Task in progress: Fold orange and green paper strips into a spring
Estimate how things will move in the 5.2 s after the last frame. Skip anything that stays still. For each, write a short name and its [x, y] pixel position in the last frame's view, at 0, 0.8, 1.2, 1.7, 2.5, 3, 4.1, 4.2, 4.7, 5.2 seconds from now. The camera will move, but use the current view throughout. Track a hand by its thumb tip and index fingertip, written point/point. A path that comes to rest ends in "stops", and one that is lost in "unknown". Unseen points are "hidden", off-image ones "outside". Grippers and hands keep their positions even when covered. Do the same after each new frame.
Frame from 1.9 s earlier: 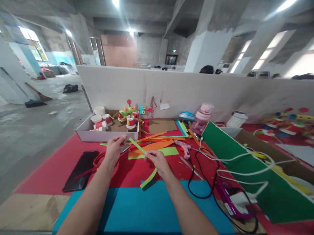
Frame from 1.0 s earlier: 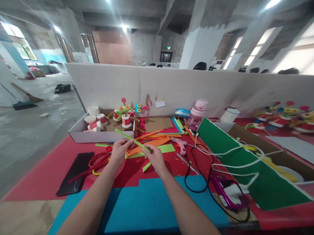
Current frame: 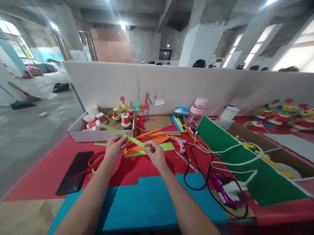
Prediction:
green paper strip: [132, 139] [137, 149] [139, 149] [137, 146] [139, 145] [139, 145] [142, 143] [140, 142] [135, 143] [134, 141]
left hand: [127, 136]/[126, 138] [135, 141]/[133, 144] [136, 142]/[135, 144] [136, 141]/[134, 144] [140, 143]/[138, 147] [143, 148]/[140, 151] [135, 141]/[135, 141] [143, 146]/[141, 147] [136, 141]/[134, 146] [140, 144]/[137, 148]
right hand: [143, 147]/[144, 147] [140, 149]/[139, 149] [138, 153]/[137, 152] [139, 150]/[138, 154] [140, 149]/[141, 151] [141, 150]/[142, 152] [144, 146]/[144, 149] [143, 147]/[143, 150] [140, 150]/[140, 148] [141, 149]/[140, 149]

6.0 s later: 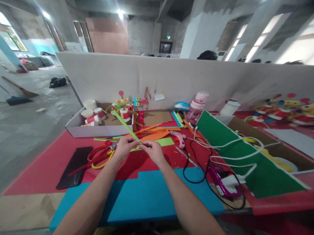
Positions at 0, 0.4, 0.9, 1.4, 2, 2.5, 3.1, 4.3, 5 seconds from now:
green paper strip: [135, 137] [137, 138] [135, 140] [140, 151] [142, 141] [141, 144] [143, 145] [142, 145] [141, 145]
left hand: [141, 141]/[138, 145] [143, 144]/[140, 146] [135, 137]/[132, 139] [139, 144]/[137, 145] [139, 143]/[138, 141] [141, 146]/[138, 146] [133, 144]/[135, 141] [138, 144]/[138, 144] [139, 143]/[138, 141]
right hand: [139, 145]/[139, 146] [140, 145]/[140, 147] [145, 141]/[141, 147] [139, 149]/[134, 148] [141, 144]/[144, 149] [140, 147]/[140, 146] [144, 147]/[144, 150] [140, 146]/[140, 147] [140, 144]/[140, 146]

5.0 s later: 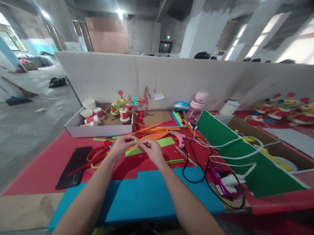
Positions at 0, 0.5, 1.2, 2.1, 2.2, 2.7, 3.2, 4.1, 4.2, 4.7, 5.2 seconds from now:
green paper strip: [140, 145] [140, 144] [140, 144] [141, 143] [141, 144] [141, 145] [142, 144] [139, 147] [139, 147] [137, 145] [146, 135]
left hand: [139, 143]/[137, 141] [139, 142]/[139, 141] [139, 142]/[138, 142] [140, 141]/[139, 140] [141, 142]/[140, 141] [133, 136]/[132, 137] [130, 134]/[130, 133] [130, 135]/[127, 140] [128, 134]/[126, 139] [137, 144]/[136, 141] [134, 134]/[132, 135]
right hand: [139, 144]/[140, 145] [138, 145]/[138, 146] [138, 145]/[138, 146] [139, 145]/[138, 145] [139, 144]/[138, 145] [140, 145]/[139, 148] [141, 145]/[141, 148] [138, 148]/[139, 152] [138, 149]/[139, 152] [138, 147]/[141, 151] [139, 142]/[138, 141]

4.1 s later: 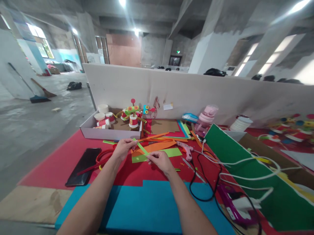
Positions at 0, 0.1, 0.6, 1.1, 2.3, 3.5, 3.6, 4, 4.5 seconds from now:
green paper strip: [147, 154] [147, 154] [146, 152] [154, 143] [157, 148] [156, 150] [155, 151] [156, 153] [177, 151]
left hand: [139, 141]/[136, 146] [138, 140]/[135, 145] [145, 151]/[144, 148] [144, 141]/[141, 141] [146, 145]/[141, 151] [153, 153]/[148, 160] [153, 153]/[149, 161] [151, 150]/[149, 160] [144, 143]/[143, 152]
right hand: [146, 155]/[146, 159] [146, 156]/[146, 160] [147, 154]/[148, 158] [148, 150]/[146, 148] [178, 149]/[174, 154] [156, 148]/[155, 154] [154, 149]/[153, 156] [156, 149]/[156, 157] [174, 148]/[175, 155]

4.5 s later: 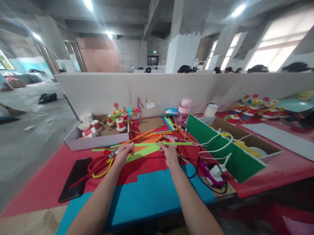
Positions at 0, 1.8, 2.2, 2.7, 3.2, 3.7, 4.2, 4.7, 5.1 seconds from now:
green paper strip: [162, 144] [137, 145] [152, 143] [154, 151] [152, 152] [152, 156] [153, 159] [154, 160] [156, 162]
orange paper strip: [141, 135] [141, 135] [141, 135] [141, 135] [143, 134] [138, 140] [143, 169] [132, 177] [131, 183]
right hand: [159, 141]/[161, 147] [142, 144]/[141, 149] [153, 138]/[152, 145] [150, 140]/[153, 143] [150, 139]/[150, 142] [150, 141]/[152, 140] [148, 140]/[146, 144] [144, 144]/[146, 147] [147, 141]/[146, 146]

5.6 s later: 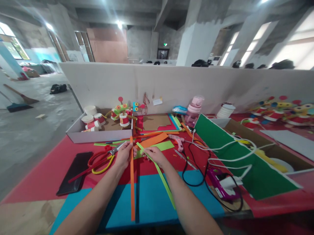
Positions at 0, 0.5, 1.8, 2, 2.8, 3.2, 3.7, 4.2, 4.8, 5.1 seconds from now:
orange paper strip: [132, 176] [131, 177] [124, 185] [124, 186] [124, 185] [124, 185] [124, 185] [123, 185] [119, 183] [119, 183]
pink hot glue gun: [179, 140] [177, 138] [159, 140] [156, 143] [156, 143] [156, 143] [155, 143] [156, 143] [162, 143] [165, 141]
left hand: [134, 142]/[133, 143] [140, 146]/[138, 148] [143, 149]/[140, 151] stops
right hand: [143, 149]/[142, 155] [177, 138]/[181, 138] [159, 146]/[159, 143] [156, 149]/[156, 145] [157, 150]/[156, 147] [157, 150]/[156, 146] [157, 149]/[156, 146] [157, 150]/[157, 147] [159, 149]/[159, 147] [163, 144]/[164, 148]

